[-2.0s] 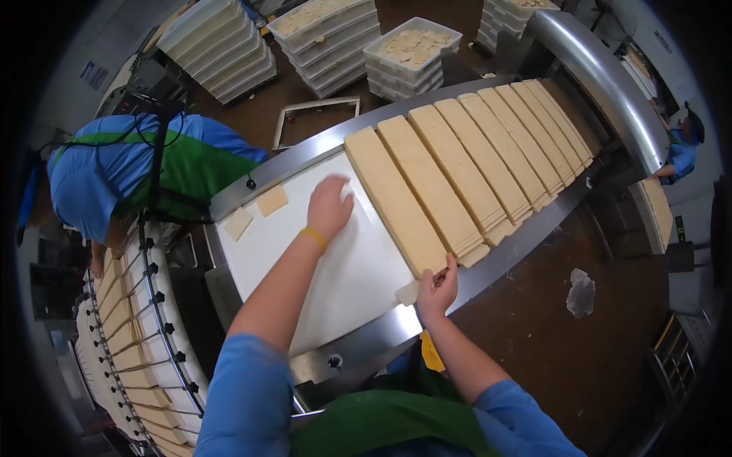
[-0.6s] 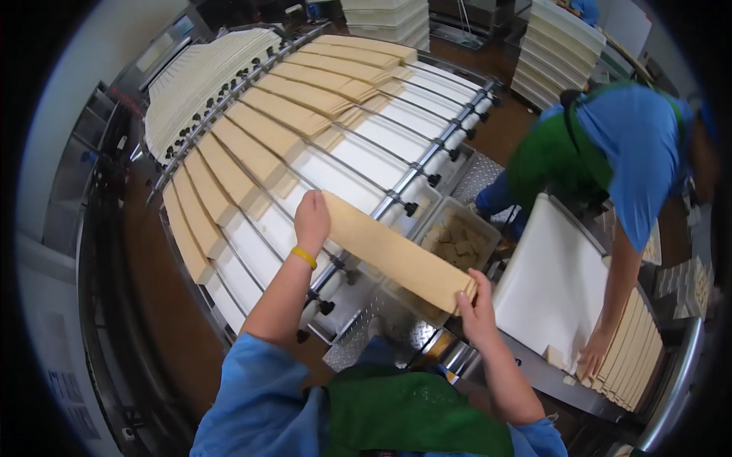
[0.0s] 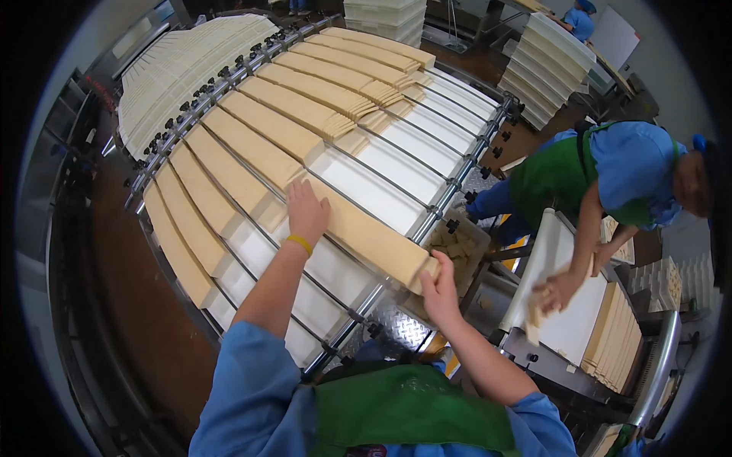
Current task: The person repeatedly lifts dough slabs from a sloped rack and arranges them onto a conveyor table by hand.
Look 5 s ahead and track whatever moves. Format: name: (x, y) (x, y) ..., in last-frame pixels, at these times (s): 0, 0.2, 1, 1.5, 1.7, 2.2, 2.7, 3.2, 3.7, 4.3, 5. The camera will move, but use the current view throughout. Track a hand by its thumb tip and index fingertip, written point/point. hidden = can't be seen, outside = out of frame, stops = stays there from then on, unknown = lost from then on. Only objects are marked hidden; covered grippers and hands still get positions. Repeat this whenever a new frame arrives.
long dough slab stack: (366, 234) (348, 220) (345, 220) (319, 191) stops
long dough slab stack: hidden hidden hidden hidden hidden hidden (596, 319) (596, 319) (595, 320) (579, 301) (449, 279)
small dough scrap: hidden hidden hidden (295, 229) (292, 228) (279, 209) hidden hidden hidden hidden hidden
left hand: (322, 193)/(308, 185) (390, 255)/(381, 236) (399, 265)/(387, 235) (300, 240)/(284, 216) (299, 242)/(286, 215) (284, 221)/(271, 203) (282, 202)/(275, 189) (586, 293)/(591, 291) (612, 302)/(616, 294) (584, 269)/(577, 246) (378, 222)/(361, 221)
right hand: (424, 273)/(433, 254) (403, 266)/(413, 244) (518, 262)/(528, 247) (165, 104)/(123, 66) (221, 157)/(217, 134) (433, 305)/(429, 297) (486, 351)/(483, 345) (579, 368)/(580, 369) (579, 358)/(584, 358) (579, 347)/(588, 338) (497, 318)/(504, 291)

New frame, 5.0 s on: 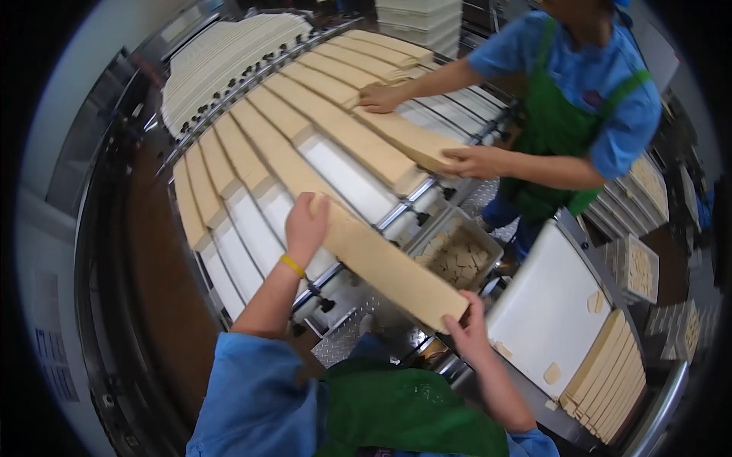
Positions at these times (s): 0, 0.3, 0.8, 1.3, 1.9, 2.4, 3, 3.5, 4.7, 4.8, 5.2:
long dough slab stack: (391, 265) (291, 279) (259, 238) (238, 209) stops
long dough slab stack: hidden hidden hidden (596, 362) (596, 362) (594, 361) (557, 334) (432, 233) (318, 148) stops
small dough scrap: hidden (307, 322) (260, 260) (446, 285) hidden hidden hidden hidden hidden hidden hidden
left hand: (326, 199)/(316, 197) (244, 216)/(247, 219) (249, 216)/(247, 212) (387, 242)/(390, 237) (588, 369)/(591, 367) (613, 333)/(622, 316) (555, 315)/(550, 292) (369, 173)/(364, 171) (434, 268)/(436, 266) (477, 292)/(480, 291) (568, 367)/(566, 365)
right hand: (443, 320)/(460, 293) (327, 337)/(331, 305) (282, 274)/(282, 256) (490, 348)/(488, 341) (566, 397)/(569, 401) (562, 396)/(570, 400) (560, 375)/(579, 358) (488, 283)/(503, 262) (492, 329)/(489, 323) (527, 356)/(524, 352) (568, 406)/(571, 408)

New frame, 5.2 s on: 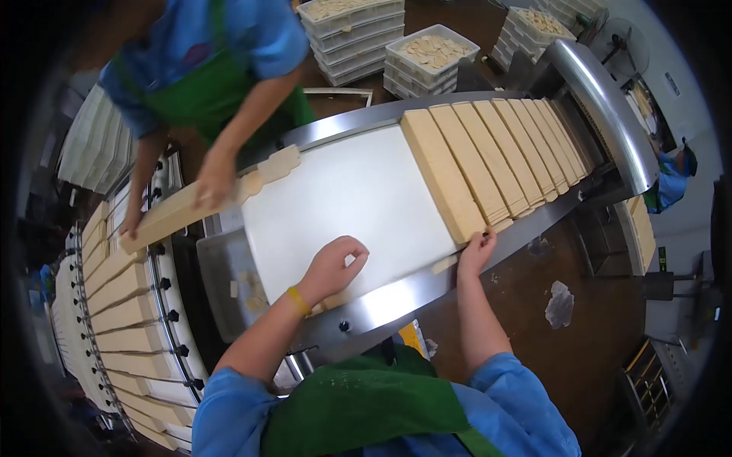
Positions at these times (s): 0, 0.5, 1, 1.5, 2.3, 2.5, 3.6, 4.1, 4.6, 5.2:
long dough slab stack: (440, 174) (447, 180) (353, 216) (219, 312) (159, 399) (153, 399) hidden hidden hidden (154, 393)
long dough slab stack: hidden hidden hidden hidden hidden hidden (445, 169) (454, 168) (344, 231) (176, 397)
left hand: (363, 257)/(362, 256) (434, 133)/(423, 114) (316, 183)/(284, 175) (182, 322)/(169, 327) (149, 401)/(145, 400) (159, 405)/(155, 404) (386, 195)/(385, 192) (436, 136)/(415, 115) (289, 217)/(261, 217) (155, 391)/(154, 395)
right hand: (478, 233)/(487, 227) (468, 234)/(479, 226) (407, 256)/(411, 235) (292, 309)/(277, 268) (183, 407)/(182, 401) (183, 403)/(185, 400) (475, 229)/(487, 226) (472, 233)/(481, 225) (396, 266)/(400, 238) (251, 361)/(229, 342)

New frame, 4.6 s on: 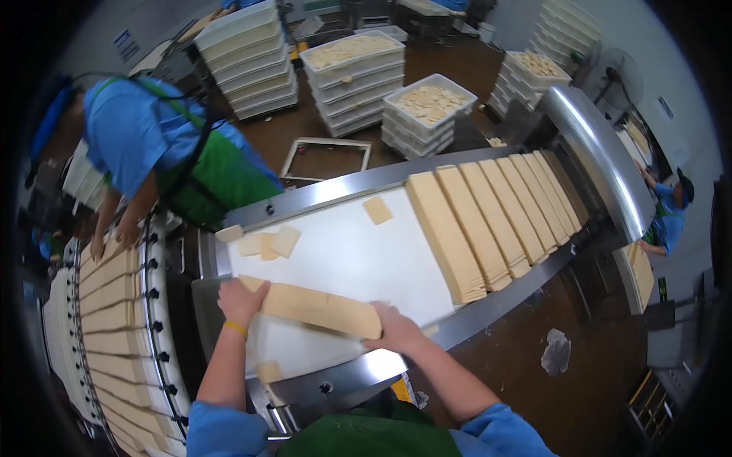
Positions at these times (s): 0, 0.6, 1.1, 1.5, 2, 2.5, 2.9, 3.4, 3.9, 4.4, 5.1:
long dough slab stack: (315, 308) (181, 415) outside (153, 456) (144, 448) stops
long dough slab stack: hidden hidden hidden hidden hidden (427, 248) (423, 246) (426, 256) (318, 309) (191, 398) outside
small dough scrap: hidden hidden outside outside (209, 394) hidden hidden hidden hidden hidden hidden
left hand: (270, 287)/(244, 283) (142, 417)/(141, 420) (153, 452)/(153, 452) outside/(145, 456) (163, 430)/(162, 428) (264, 358)/(265, 355) (373, 255)/(373, 250) (421, 209)/(400, 184) (269, 298)/(242, 292) (153, 395)/(139, 394) outside
right hand: (368, 339)/(374, 312) (231, 408)/(212, 389) outside outside (230, 415)/(231, 413) (452, 318)/(463, 313) (449, 301)/(463, 294) (448, 304)/(464, 290) (376, 333)/(381, 302) (229, 408)/(215, 379) outside

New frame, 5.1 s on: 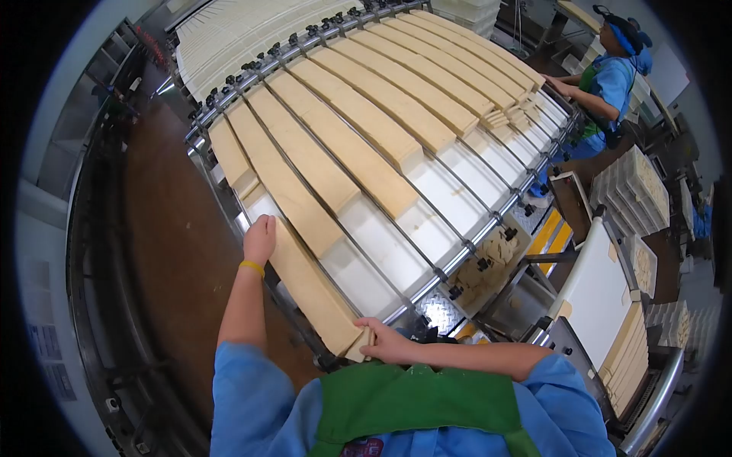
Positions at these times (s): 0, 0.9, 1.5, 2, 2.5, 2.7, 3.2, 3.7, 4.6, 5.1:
long dough slab stack: (311, 286) (281, 214) stops
long dough slab stack: (618, 343) (618, 343) (618, 343) (618, 343) (618, 343) (618, 343) (602, 327) (591, 305) (486, 226) (455, 191)
small dough scrap: (360, 344) (350, 297) hidden hidden hidden hidden hidden hidden hidden hidden
narrow dough scrap: (590, 375) (590, 375) (590, 375) (592, 374) (616, 279) (616, 279) (616, 279) hidden hidden hidden
left hand: (271, 216)/(268, 223) (300, 212)/(300, 206) (424, 260)/(426, 259) (554, 302)/(556, 301) (613, 328)/(614, 327) (616, 321)/(618, 319) (634, 315)/(639, 296) (604, 279)/(602, 258) (434, 167)/(426, 172) (490, 226)/(485, 215)
right hand: (362, 350)/(356, 324) (357, 298)/(355, 299) (526, 342)/(524, 338) (589, 373)/(588, 380) (604, 363)/(610, 357) (596, 376)/(599, 376) (599, 364)/(601, 364) (604, 346)/(614, 333) (546, 276)/(552, 256) (504, 250)/(513, 229)

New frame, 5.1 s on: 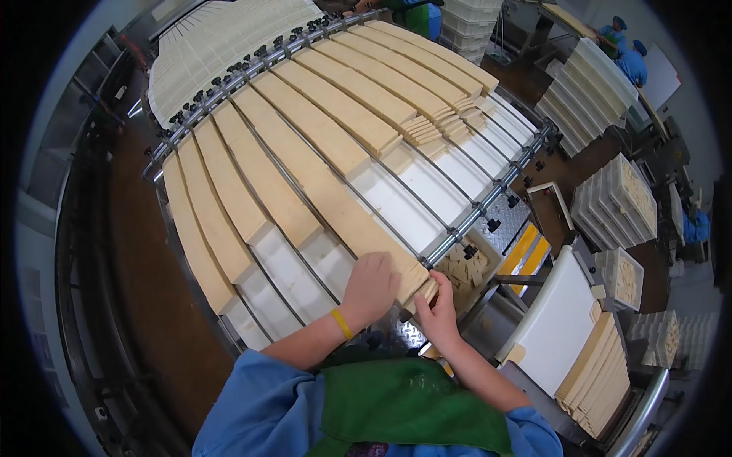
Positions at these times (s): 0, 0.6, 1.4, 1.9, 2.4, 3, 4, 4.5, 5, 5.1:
long dough slab stack: (366, 234) (365, 235) (370, 219) (370, 219) (370, 219) (370, 219) (370, 219) (370, 219) hidden hidden
long dough slab stack: (584, 356) (584, 356) (584, 356) (584, 356) (557, 341) (553, 322) (418, 223) (399, 191) stops
small dough scrap: hidden hidden hidden hidden hidden hidden (486, 265) (496, 277) hidden hidden
left hand: (396, 275)/(391, 263) (412, 298)/(402, 271) (316, 255)/(310, 237) (506, 254)/(510, 251) (600, 326)/(607, 313) (583, 292)/(581, 273) (354, 158)/(358, 155) (484, 251)/(493, 239) (574, 319)/(578, 315) (587, 325)/(591, 320)
right hand: (419, 296)/(432, 273) (426, 303)/(435, 281) (481, 336)/(481, 328) (549, 398)/(555, 397) (554, 388)/(558, 385) (551, 378)/(563, 367) (476, 273)/(480, 264) (487, 286)/(495, 275) (551, 397)/(555, 394) (553, 390)/(556, 387)

